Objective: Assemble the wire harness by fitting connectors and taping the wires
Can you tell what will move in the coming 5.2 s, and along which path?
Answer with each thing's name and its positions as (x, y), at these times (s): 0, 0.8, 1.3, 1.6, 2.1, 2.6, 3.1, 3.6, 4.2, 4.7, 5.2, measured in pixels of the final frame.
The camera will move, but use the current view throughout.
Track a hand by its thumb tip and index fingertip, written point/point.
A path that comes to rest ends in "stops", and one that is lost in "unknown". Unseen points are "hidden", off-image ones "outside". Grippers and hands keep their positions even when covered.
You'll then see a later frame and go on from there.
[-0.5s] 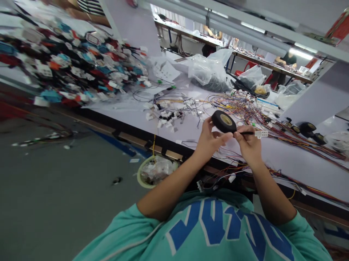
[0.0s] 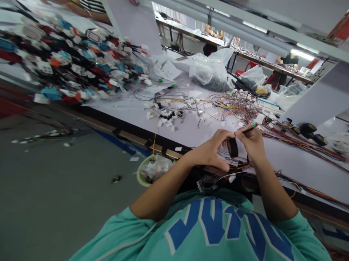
black tape roll: (232, 146) (220, 123) (225, 123) (225, 124) (219, 127) (223, 127) (226, 134) (217, 139) (207, 147) (208, 148) (209, 150)
wire harness with white connectors: (238, 136) (232, 136) (233, 135) (231, 134) (232, 134) (230, 134) (218, 136) (216, 138) (209, 133) (213, 140) (213, 136)
left hand: (234, 163)/(233, 139) (216, 117)/(231, 130) (233, 143)/(227, 136) (230, 135)/(230, 136) (217, 118)/(229, 130) (230, 134)/(225, 132) (219, 127)/(215, 133) (214, 132)/(212, 134) (210, 128)/(208, 132) (215, 134)/(213, 137) (214, 127)/(211, 129)
right hand: (234, 131)/(239, 134) (231, 130)/(235, 132) (232, 129)/(236, 132) (228, 132)/(231, 132) (231, 128)/(235, 131) (227, 130)/(232, 132) (221, 134)/(218, 131) (210, 135)/(204, 131) (211, 158)/(202, 156) (212, 137)/(208, 133) (215, 160)/(203, 159)

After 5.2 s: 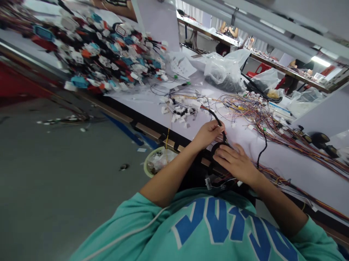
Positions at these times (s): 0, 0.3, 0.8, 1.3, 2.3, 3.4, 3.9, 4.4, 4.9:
black tape roll: (219, 151) (236, 150) (220, 149) (225, 144) (232, 158) (238, 144) (231, 150) (222, 156) (240, 153)
wire harness with white connectors: (225, 138) (224, 139) (229, 138) (234, 138) (235, 142) (229, 140) (232, 142) (231, 141) (228, 142)
left hand: (227, 128)/(224, 130) (224, 129)/(221, 132) (229, 127)/(228, 131) (228, 138)/(224, 134) (234, 145)/(231, 142) (232, 143)/(229, 142) (230, 143)/(229, 144) (231, 145)/(232, 144) (231, 147)/(231, 146)
right hand: (225, 162)/(213, 159) (229, 163)/(229, 147) (228, 139)/(226, 141) (231, 137)/(232, 138) (234, 145)/(234, 142) (235, 148)/(234, 140) (230, 143)/(228, 145) (236, 144)/(234, 139) (231, 166)/(231, 152)

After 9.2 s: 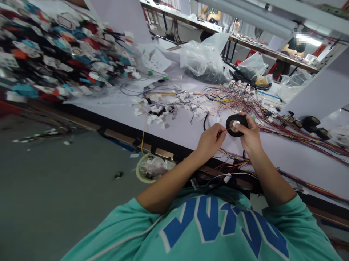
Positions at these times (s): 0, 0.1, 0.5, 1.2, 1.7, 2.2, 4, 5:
black tape roll: (237, 125) (236, 125) (235, 125) (229, 129) (226, 120) (222, 119) (222, 123) (230, 138)
left hand: (225, 133)/(225, 134) (224, 133)/(224, 136) (219, 125)/(219, 128) (221, 126)/(222, 129) (225, 129)/(224, 133) (229, 135)/(218, 135) (226, 134)/(222, 130) (230, 145)/(225, 132)
right hand: (235, 124)/(240, 114) (235, 124)/(240, 114) (231, 125)/(234, 114) (223, 134)/(224, 127) (225, 130)/(224, 123) (224, 131)/(221, 125) (230, 126)/(233, 133) (229, 127)/(234, 129)

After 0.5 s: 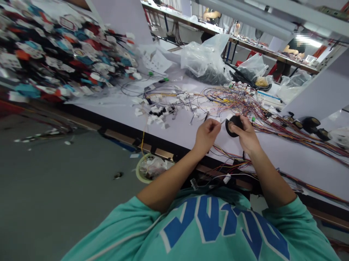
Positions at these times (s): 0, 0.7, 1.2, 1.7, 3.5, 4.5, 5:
black tape roll: (234, 126) (228, 129) (226, 121) (222, 120) (221, 124) (230, 138) (218, 122)
wire harness with white connectors: (219, 142) (223, 142) stops
left hand: (219, 126)/(219, 129) (221, 127)/(222, 130) (225, 130)/(224, 133) (228, 135)/(218, 136) (226, 134)/(222, 131) (230, 146)/(224, 133) (225, 130)/(217, 126)
right hand: (231, 126)/(234, 115) (223, 134)/(223, 128) (225, 131)/(224, 124) (223, 132)/(221, 126) (229, 127)/(233, 133) (229, 128)/(234, 130) (227, 127)/(229, 129)

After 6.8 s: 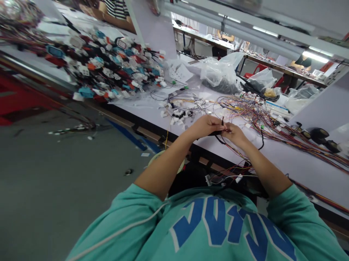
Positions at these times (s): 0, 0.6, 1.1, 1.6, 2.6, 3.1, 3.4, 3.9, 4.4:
black tape roll: (215, 133) (217, 148) (232, 140) (210, 138) (228, 149) (222, 124) (222, 134) (222, 152) (236, 145)
wire harness with white connectors: (225, 136) (221, 133) (219, 133) (225, 137) (220, 138) (230, 141) (233, 143) (223, 141) (223, 140)
left hand: (225, 126)/(220, 131) (222, 128)/(219, 132) (220, 127)/(218, 131) (223, 127)/(221, 132) (221, 134)/(221, 137) (222, 135)/(227, 137) (226, 135)/(226, 140) (225, 142)/(218, 147) (223, 139)/(225, 142)
right hand: (219, 134)/(219, 133) (225, 151)/(213, 142) (228, 146)/(229, 134) (221, 135)/(217, 134) (224, 162)/(221, 153) (228, 136)/(221, 132) (224, 136)/(222, 136) (221, 166)/(216, 160) (226, 154)/(228, 143)

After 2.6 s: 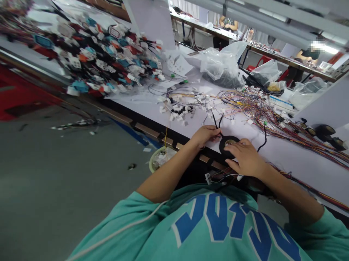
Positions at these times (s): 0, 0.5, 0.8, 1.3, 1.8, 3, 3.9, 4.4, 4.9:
black tape roll: (230, 146) (223, 121) (223, 131) (224, 149) (238, 143) (219, 147) (232, 140) (233, 136) (235, 137)
wire harness with white connectors: (221, 135) (232, 138) (235, 140) (224, 138) (224, 138) (232, 137) (223, 136) (226, 137) (229, 137)
left hand: (222, 131)/(222, 134) (223, 132)/(228, 134) (227, 132)/(227, 137) (226, 139)/(219, 144) (224, 136)/(226, 140) (229, 134)/(227, 135) (226, 138)/(224, 143) (227, 139)/(226, 138) (229, 138)/(229, 142)
right hand: (225, 160)/(222, 151) (229, 133)/(223, 129) (226, 133)/(223, 133) (222, 164)/(217, 158) (227, 152)/(229, 140) (233, 134)/(231, 129) (229, 145)/(228, 139) (231, 141)/(226, 134) (233, 139)/(230, 134)

